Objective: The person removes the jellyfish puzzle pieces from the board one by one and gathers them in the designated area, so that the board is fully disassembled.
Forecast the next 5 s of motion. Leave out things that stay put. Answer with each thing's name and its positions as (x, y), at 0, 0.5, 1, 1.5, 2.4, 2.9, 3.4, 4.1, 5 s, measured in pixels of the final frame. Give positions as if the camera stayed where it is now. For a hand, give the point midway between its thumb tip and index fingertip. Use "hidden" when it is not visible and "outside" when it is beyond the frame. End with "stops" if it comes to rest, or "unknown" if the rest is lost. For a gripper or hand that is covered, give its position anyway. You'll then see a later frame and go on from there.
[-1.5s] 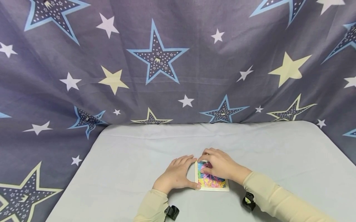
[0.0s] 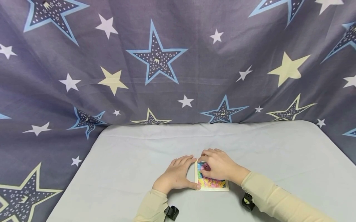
blue and pink corner puzzle piece: (202, 165) (202, 165) (205, 162) (217, 155) (228, 144) stops
right hand: (196, 166) (196, 165) (199, 161) (212, 154) (225, 143) (222, 144) (208, 154) (202, 165) (201, 166)

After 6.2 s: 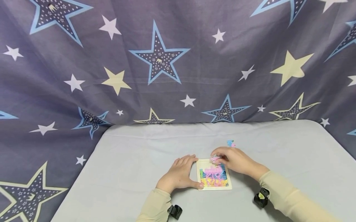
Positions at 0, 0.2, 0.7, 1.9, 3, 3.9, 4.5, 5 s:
pink puzzle piece with jellyfish eyes: (215, 159) (220, 156) (230, 148) (241, 144) stops
right hand: (210, 158) (214, 155) (225, 146) (237, 142) (236, 143) (223, 153) (214, 162) (212, 167)

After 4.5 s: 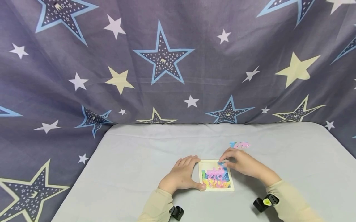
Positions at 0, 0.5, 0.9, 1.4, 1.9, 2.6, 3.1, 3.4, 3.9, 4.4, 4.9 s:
light blue corner puzzle piece with pink tab: (222, 165) (223, 165) (223, 164) (223, 164) (222, 163) (222, 163) (226, 156) (234, 149) (250, 144) (256, 143) (256, 143)
right hand: (217, 164) (214, 168) (215, 169) (215, 168) (215, 167) (215, 164) (221, 154) (229, 147) (245, 139) (255, 139) (256, 139)

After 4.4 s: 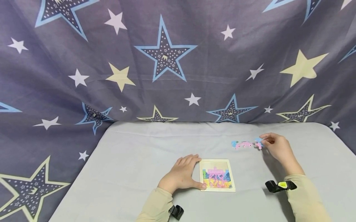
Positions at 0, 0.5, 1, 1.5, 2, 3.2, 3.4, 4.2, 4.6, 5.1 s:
right hand: (257, 138) (259, 139) (259, 139) (257, 139) (247, 138) (223, 146) (219, 148) (203, 164) (200, 171) (201, 173)

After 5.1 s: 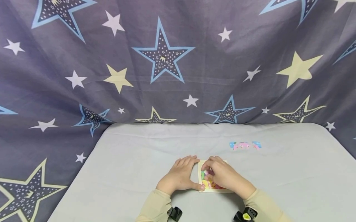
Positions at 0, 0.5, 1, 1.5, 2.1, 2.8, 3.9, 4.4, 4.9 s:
green and pink edge puzzle piece: (205, 175) (205, 174) (204, 174) (205, 174) (205, 174) (205, 173) (220, 159) (229, 154) (237, 149)
right hand: (199, 174) (200, 174) (200, 173) (198, 174) (199, 174) (199, 172) (214, 157) (223, 151) (231, 148)

